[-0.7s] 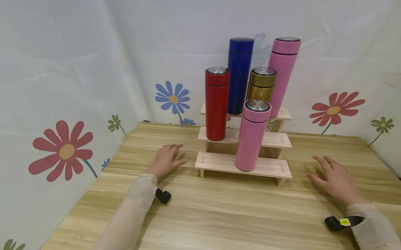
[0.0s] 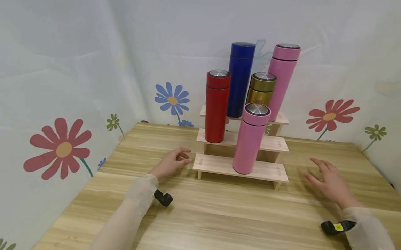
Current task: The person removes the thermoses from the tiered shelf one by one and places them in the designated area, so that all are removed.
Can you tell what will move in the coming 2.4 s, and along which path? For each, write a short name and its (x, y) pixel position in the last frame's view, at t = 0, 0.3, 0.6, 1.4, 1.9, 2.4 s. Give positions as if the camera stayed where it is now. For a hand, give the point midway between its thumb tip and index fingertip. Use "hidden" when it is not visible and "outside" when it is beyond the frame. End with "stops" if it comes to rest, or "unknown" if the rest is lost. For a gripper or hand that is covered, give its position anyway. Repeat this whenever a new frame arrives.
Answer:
right hand: (300, 165) (300, 164) (303, 155) (312, 116) (315, 81) (302, 60)

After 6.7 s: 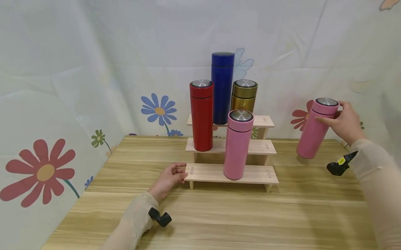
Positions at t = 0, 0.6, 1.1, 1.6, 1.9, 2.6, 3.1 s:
pink thermos: (316, 129) (317, 139) stops
right hand: (320, 109) (322, 119) (324, 120) (325, 118) (330, 113) (338, 79) (322, 56)

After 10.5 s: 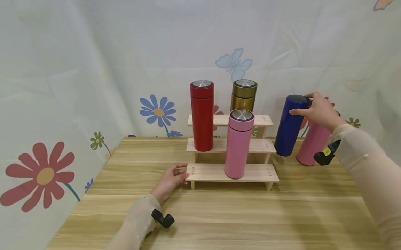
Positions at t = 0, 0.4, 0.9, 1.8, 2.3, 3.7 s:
blue thermos: (291, 126) (289, 130) (287, 135) stops
right hand: (290, 105) (288, 110) (286, 115) (289, 114) (295, 103) (263, 80)

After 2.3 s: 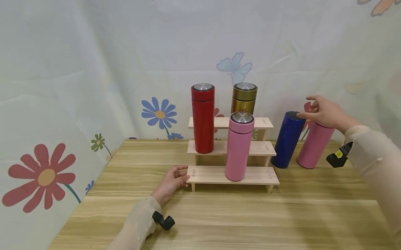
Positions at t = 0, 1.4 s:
right hand: (295, 106) (263, 83)

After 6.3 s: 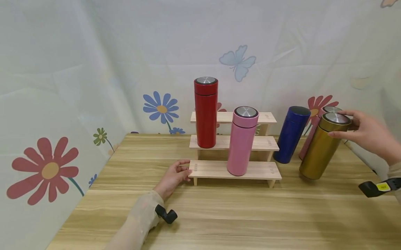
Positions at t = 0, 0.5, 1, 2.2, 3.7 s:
gold thermos: (323, 147) (327, 152) stops
right hand: (326, 123) (330, 128) (334, 129) (345, 99) (279, 70)

